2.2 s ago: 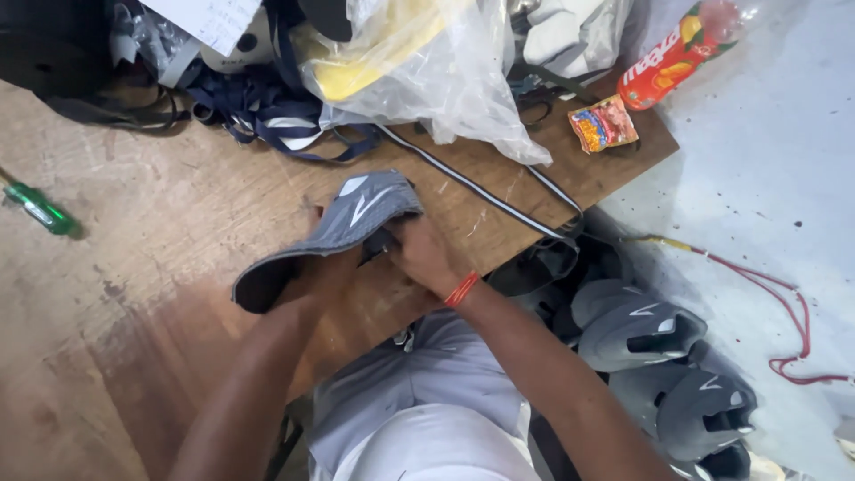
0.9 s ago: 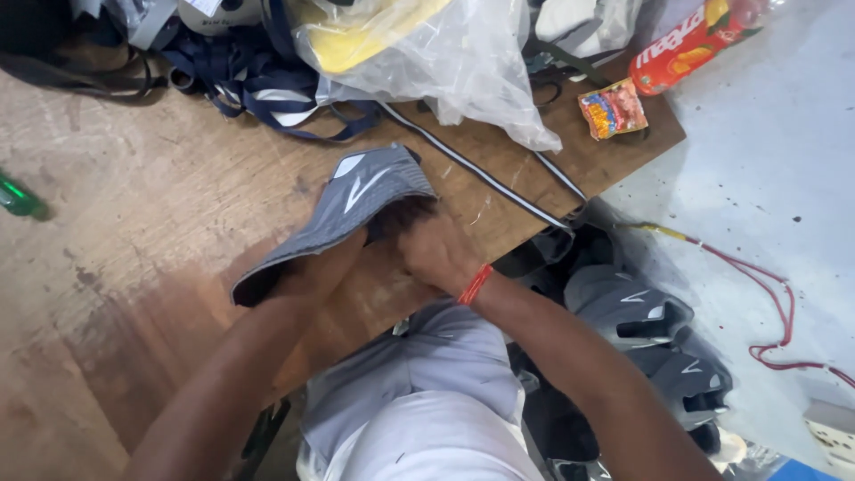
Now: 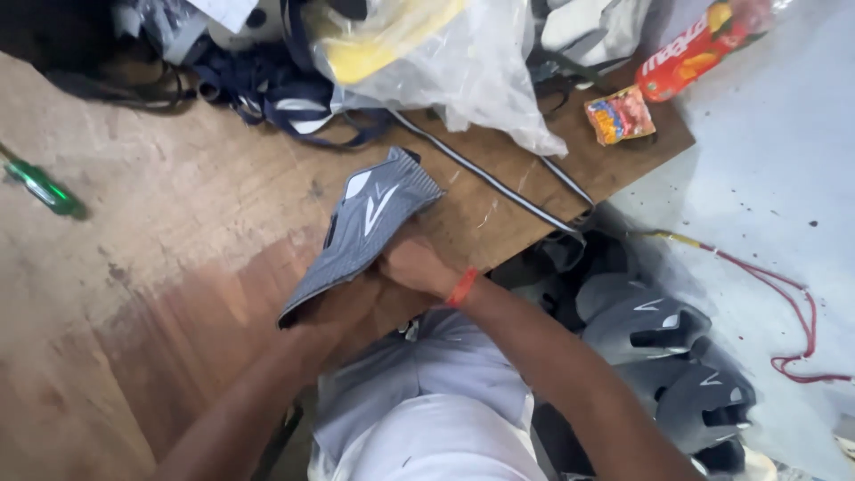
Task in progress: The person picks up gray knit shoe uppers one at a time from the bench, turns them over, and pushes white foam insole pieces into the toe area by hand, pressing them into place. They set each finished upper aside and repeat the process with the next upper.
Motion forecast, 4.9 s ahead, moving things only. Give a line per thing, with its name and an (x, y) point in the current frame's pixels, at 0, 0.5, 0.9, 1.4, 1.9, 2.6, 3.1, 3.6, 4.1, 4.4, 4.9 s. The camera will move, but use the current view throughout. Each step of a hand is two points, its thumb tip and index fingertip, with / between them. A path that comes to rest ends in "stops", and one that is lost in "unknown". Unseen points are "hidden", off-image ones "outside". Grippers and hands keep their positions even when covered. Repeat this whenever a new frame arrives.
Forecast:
gray knit shoe upper with white logo: (361, 227) (324, 217) (381, 179) (407, 189) (403, 203) (409, 194) (415, 192) (417, 193) (412, 205) (420, 198) (407, 203)
left hand: (370, 279)/(373, 260) (378, 240)/(375, 211) (376, 242)/(368, 236) (377, 234)/(374, 217) (373, 222)/(370, 199) (377, 233)/(381, 196) (384, 248)/(383, 227) (413, 262)/(399, 217) (428, 270)/(411, 222) (429, 286)/(416, 242) (397, 286)/(404, 241)
right hand: (377, 255)/(365, 230) (394, 195)/(359, 164) (393, 232)/(366, 206) (404, 202)/(400, 187) (410, 217)/(394, 190) (393, 200)/(389, 175) (418, 205)/(401, 182) (426, 214)/(406, 186) (418, 270)/(417, 252) (412, 212)/(399, 193) (392, 255)/(367, 234)

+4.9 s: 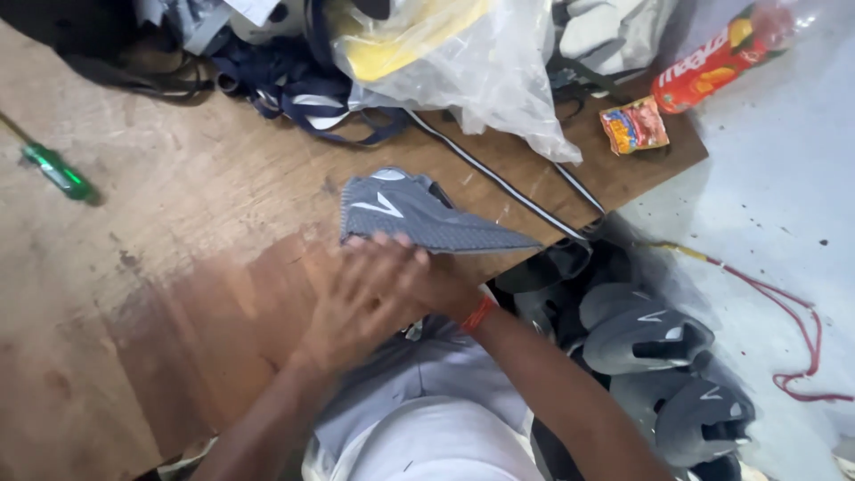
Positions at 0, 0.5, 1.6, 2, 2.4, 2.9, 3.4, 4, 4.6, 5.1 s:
gray knit shoe upper with white logo: (417, 220) (643, 360) hidden hidden hidden hidden hidden hidden hidden hidden
left hand: (407, 302)/(416, 259) (566, 360)/(576, 277) (331, 236)/(328, 228) (286, 225)/(285, 212) (217, 196)/(219, 192) (221, 199)/(219, 194) (224, 200)/(221, 193) (225, 199)/(222, 193) (225, 199)/(222, 193) (115, 207)/(22, 185)
right hand: (399, 270)/(376, 249) (359, 333)/(329, 305) (372, 252)/(367, 226) (372, 252)/(365, 224) (374, 254)/(368, 227) (378, 259)/(368, 228) stops

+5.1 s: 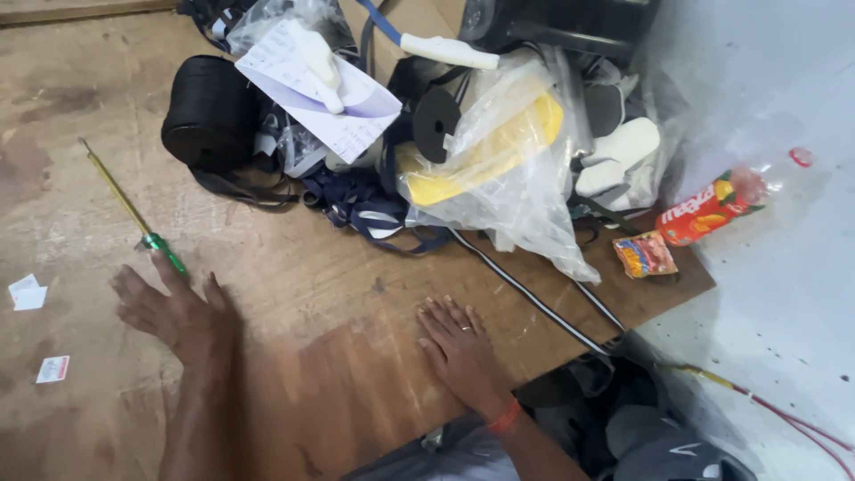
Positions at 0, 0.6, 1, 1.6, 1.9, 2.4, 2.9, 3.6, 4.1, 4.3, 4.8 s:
green-handled screwdriver: (142, 226) (140, 206) (133, 170) (128, 120) (116, 103) (123, 81) (113, 57) (154, 63) (112, 135) stops
left hand: (217, 277)/(162, 255) (184, 243)/(143, 222) (171, 210)/(138, 190) (154, 168)/(128, 154) (139, 154)/(114, 141) (139, 140)/(119, 125) (142, 131)/(129, 117) (158, 140)/(151, 132) (219, 245)/(205, 222) (224, 264)/(194, 244) (229, 281)/(195, 265)
right hand: (423, 342)/(422, 310) (423, 341)/(421, 309) (426, 342)/(425, 311) (401, 329)/(402, 293) (333, 318)/(327, 286) (307, 301)/(301, 275) (312, 301)/(305, 279) (313, 303)/(308, 276) (331, 317)/(328, 284) (356, 326)/(353, 291) (429, 281)/(432, 247)

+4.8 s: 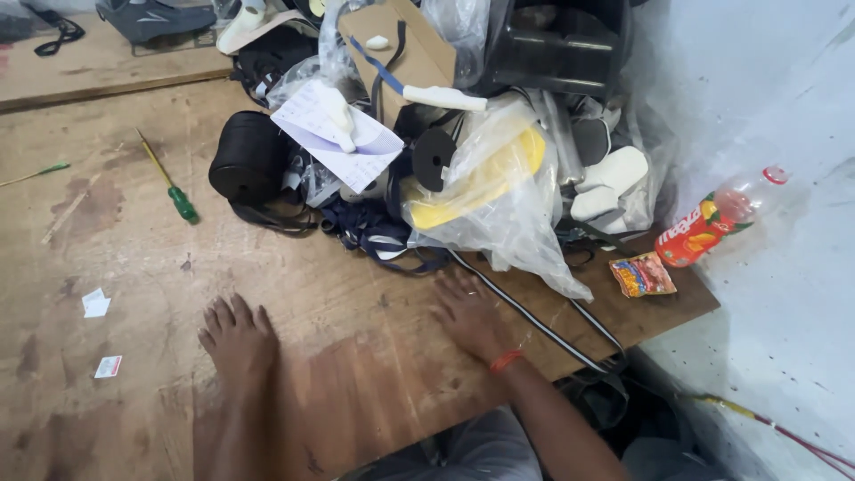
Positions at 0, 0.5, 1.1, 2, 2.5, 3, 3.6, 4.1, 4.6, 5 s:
gray knit shoe upper with white foam insert: (155, 17) (155, 17) (155, 17) (155, 17) (155, 17) (155, 17) (155, 17) (218, 20) (242, 23) outside
left hand: (259, 309)/(231, 295) (263, 316)/(236, 303) (264, 317)/(239, 304) (262, 320)/(240, 309) (261, 319)/(239, 307) (246, 296)/(210, 275) (220, 215)/(209, 197) (198, 165)/(179, 137) (216, 131)/(220, 110) (250, 110)/(261, 90)
right hand: (433, 310)/(436, 279) (467, 293)/(468, 276) (469, 297)/(472, 280) (468, 302)/(472, 283) (468, 303)/(472, 283) (466, 302)/(470, 282) (465, 302)/(470, 282) (463, 298)/(467, 278) (467, 310)/(472, 287) (478, 317)/(487, 296)

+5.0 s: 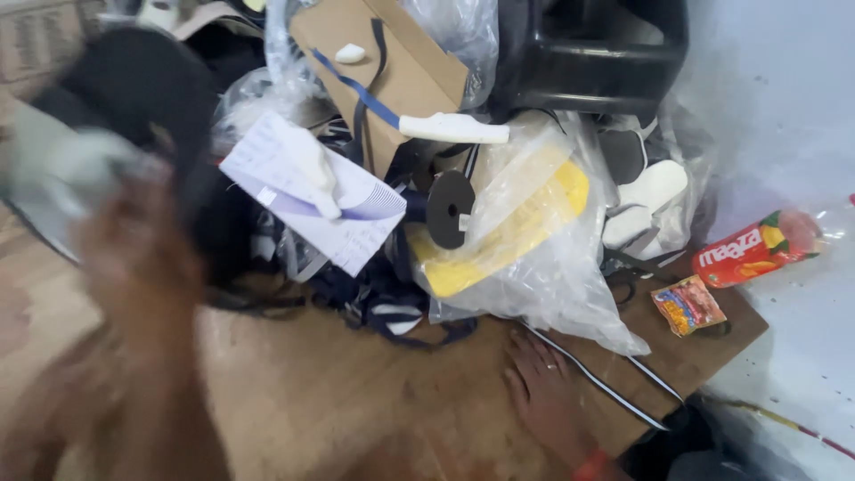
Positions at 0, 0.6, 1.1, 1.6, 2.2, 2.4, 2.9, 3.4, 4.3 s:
gray knit shoe upper with white foam insert: (107, 140) outside outside outside outside outside (506, 455) (494, 476) (500, 422)
left hand: (157, 207)/(167, 175) (480, 480)/(503, 435) outside/(449, 444) (442, 427)/(412, 348) (427, 443)/(432, 367) (420, 413)/(448, 369) (518, 479)/outside (451, 399)/(437, 395) (466, 420)/(438, 373)
right hand: (509, 373)/(513, 345) (561, 461)/(549, 417) (554, 448)/(542, 400) (551, 477)/(533, 439) (535, 473)/(510, 442) (530, 477)/(507, 445) (511, 379)/(506, 369) (439, 376)/(443, 378) (463, 379)/(469, 364)

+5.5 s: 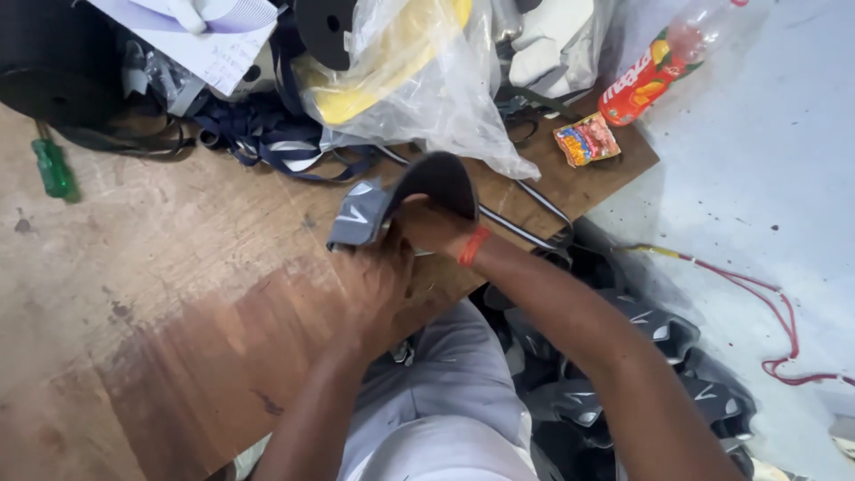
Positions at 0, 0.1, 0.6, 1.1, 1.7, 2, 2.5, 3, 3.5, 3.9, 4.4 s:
gray knit shoe upper with white foam insert: (394, 200) (401, 217) (397, 244) (415, 235) (384, 198) (389, 213) (387, 225) (385, 235) (400, 247) (406, 237) (352, 225)
left hand: (411, 256)/(401, 239) (418, 262)/(406, 239) (432, 295)/(422, 260) (420, 257)/(419, 238) (377, 263)/(380, 228) (364, 274)/(377, 256) (391, 279)/(376, 238) (391, 235)/(392, 235) (425, 306)/(429, 270) (426, 302)/(439, 282) (361, 252)/(369, 229)
right hand: (398, 228)/(397, 230) (414, 240)/(412, 233) (406, 274)/(391, 224) (414, 262)/(405, 230) (430, 269)/(406, 252) (412, 256)/(406, 243) (408, 256)/(398, 225) (420, 260)/(396, 230) (427, 274)/(410, 232) (439, 243)/(436, 237) (391, 263)/(393, 238)

